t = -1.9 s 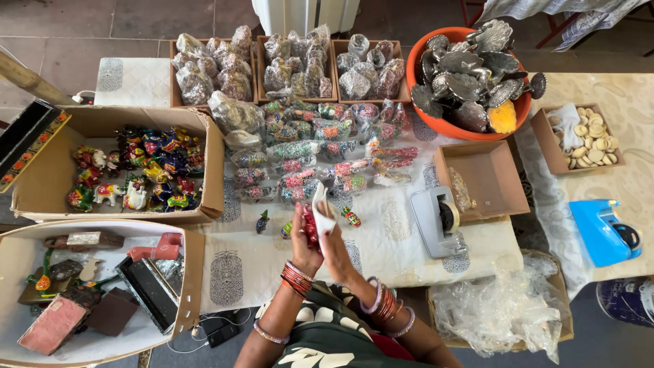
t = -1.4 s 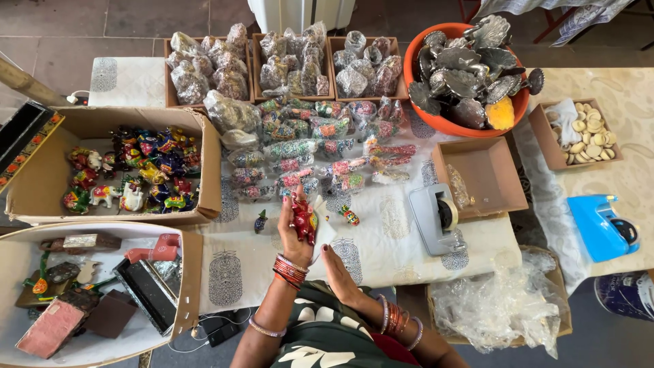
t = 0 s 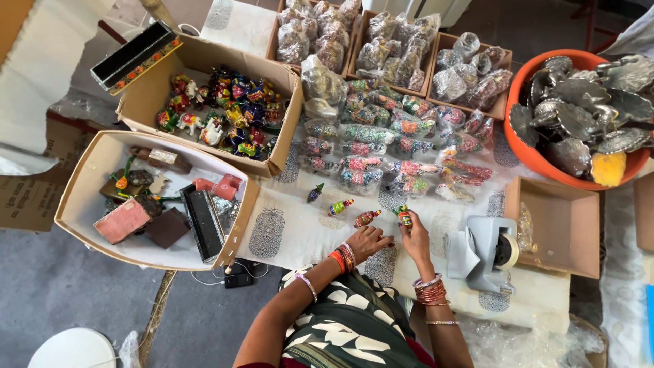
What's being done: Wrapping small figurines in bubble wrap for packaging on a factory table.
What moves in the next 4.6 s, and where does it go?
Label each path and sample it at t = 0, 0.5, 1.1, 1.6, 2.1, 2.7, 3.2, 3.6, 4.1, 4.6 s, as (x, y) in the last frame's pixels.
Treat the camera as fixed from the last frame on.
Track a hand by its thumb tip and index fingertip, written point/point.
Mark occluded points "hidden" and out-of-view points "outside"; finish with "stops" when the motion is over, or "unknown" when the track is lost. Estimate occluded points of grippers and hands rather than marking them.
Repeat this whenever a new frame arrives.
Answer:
slender green and red figurine: (404, 216) (318, 213) (320, 204) (320, 204) (320, 204) (320, 204) (320, 204) (320, 204) (320, 204) hidden
plump green, yellow and red figurine: (398, 225) (398, 225) (383, 230) (402, 228) (403, 222) stops
left hand: (379, 243)/(391, 238) (371, 242)/(371, 220) (364, 239)/(379, 218) (382, 231)/(388, 218) (400, 252)/(407, 227) outside unknown
right hand: (399, 223)/(407, 209) (320, 222)/(315, 210) (395, 218)/(396, 205) (418, 326)/(423, 319) (474, 356)/(485, 355) outside outside outside outside outside

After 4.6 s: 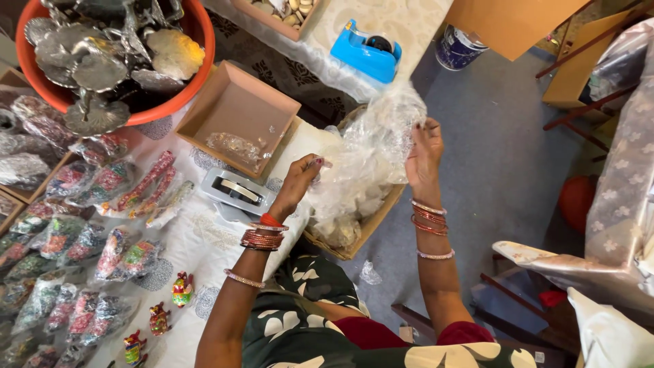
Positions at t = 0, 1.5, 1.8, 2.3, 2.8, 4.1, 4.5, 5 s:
clear bubble wrap sheet: (373, 148) (321, 132) (275, 133) (290, 114) (284, 115) (365, 150) (296, 186) (280, 209)
left hand: (320, 163)/(329, 167) (216, 92)/(233, 77) (198, 95)/(218, 78) (211, 85)/(237, 68) (164, 118)/(179, 100) (311, 159)/(323, 152) (243, 191)/(258, 164) (278, 217)/(282, 217)
right hand: (415, 128)/(422, 121) (437, 101)/(446, 83) (467, 89)/(483, 72) (349, 154)/(356, 123) (371, 132)/(369, 131) (363, 181)/(354, 177) (310, 226)/(296, 225) (309, 243)/(296, 245)

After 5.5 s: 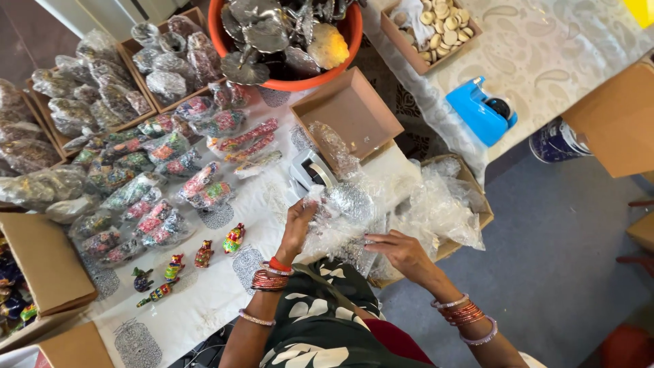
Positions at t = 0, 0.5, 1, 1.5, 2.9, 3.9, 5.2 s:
clear bubble wrap sheet: (342, 215) (327, 202) (306, 202) (293, 217) (238, 240) (242, 225) (200, 240)
left hand: (316, 203)/(324, 203) (288, 194)/(306, 199) (271, 203)/(287, 205) (251, 210)/(273, 211) (221, 278)/(220, 252) (188, 236)/(189, 225) (172, 238)/(171, 216)
right hand: (385, 248)/(368, 246) (412, 212)/(419, 200) (386, 234)/(390, 225) (335, 214)/(348, 187) (279, 219)/(272, 220) (291, 212)/(286, 212) (218, 254)/(214, 238)

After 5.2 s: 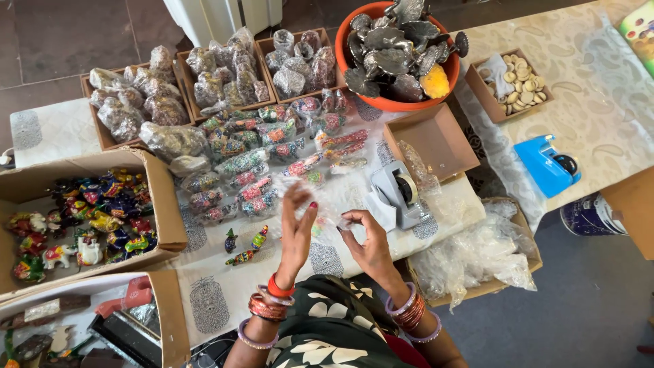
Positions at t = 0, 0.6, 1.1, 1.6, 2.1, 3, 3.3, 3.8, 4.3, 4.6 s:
clear bubble wrap sheet: (332, 215) (331, 219) (330, 220) (327, 220) (332, 222) (335, 224) (324, 262) (341, 279) (325, 255) (301, 262)
left hand: (314, 207)/(309, 189) (323, 217)/(309, 188) (319, 216)/(322, 207) (301, 207)/(301, 197) (338, 229)/(316, 183) (338, 227)/(327, 204) (336, 229)/(332, 222) (334, 221)/(334, 230) (294, 208)/(298, 217) (279, 205)/(282, 208)
right hand: (342, 232)/(345, 216) (338, 225)/(342, 198) (341, 222)/(346, 196) (345, 224)/(344, 202) (346, 218)/(342, 211) (354, 208)/(351, 201) (353, 214)/(353, 207) (360, 211)/(361, 209) (445, 194)/(441, 191) (399, 227)/(398, 222)

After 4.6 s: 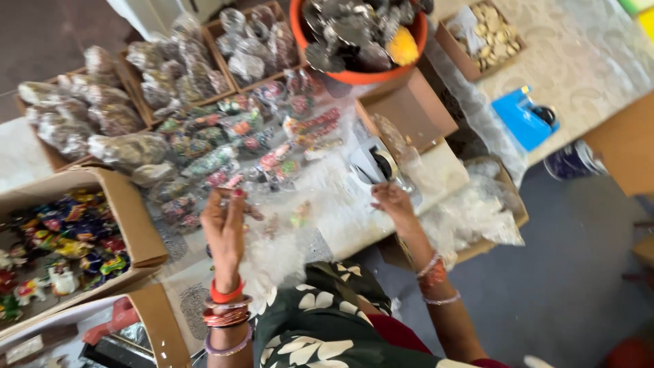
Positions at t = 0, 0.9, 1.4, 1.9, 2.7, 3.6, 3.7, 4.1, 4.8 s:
clear bubble wrap sheet: (274, 250) (311, 243) (312, 263) (309, 250) (314, 222) (276, 235) (277, 241) (289, 252) (287, 237)
left hand: (241, 195)/(245, 198) (271, 183)/(272, 184) (287, 182)/(284, 182) (288, 216)/(285, 200) (272, 206)/(275, 197) (256, 218)/(247, 204) (280, 238)/(263, 216) (283, 235)/(277, 218) (280, 218)/(287, 209)
right hand: (375, 196)/(374, 191) (387, 215)/(407, 204) (309, 234)/(319, 165) (325, 196)/(320, 165) (341, 186)/(343, 163) (295, 231)/(287, 206) (293, 232)/(285, 204) (294, 234)/(288, 205) (295, 225)/(288, 213)

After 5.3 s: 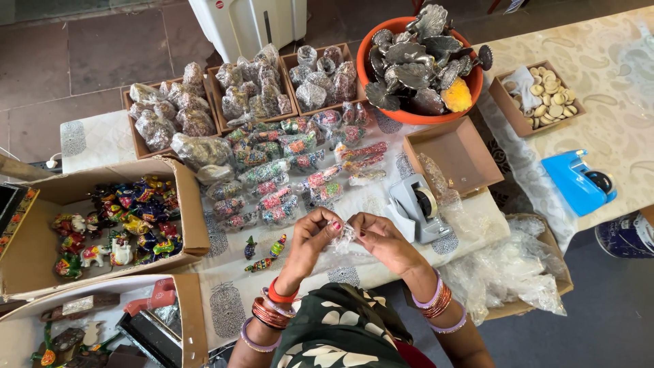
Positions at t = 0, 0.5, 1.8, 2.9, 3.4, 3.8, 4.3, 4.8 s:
clear bubble wrap sheet: (342, 243) (320, 232) (336, 234) (350, 255) (337, 235) (330, 228) (336, 234) (339, 232)
left hand: (338, 225)/(338, 226) (314, 213)/(315, 212) (324, 214)/(325, 214) (302, 204)/(303, 203) (323, 210)/(323, 208) (336, 224)/(327, 228) (328, 215)/(328, 219) (331, 219)/(330, 216)
right hand: (362, 236)/(358, 235) (414, 218)/(413, 214) (431, 253)/(431, 249) (366, 244)/(361, 239) (342, 241)/(343, 224) (345, 236)/(349, 227) (353, 235)/(354, 233) (364, 235)/(360, 232)

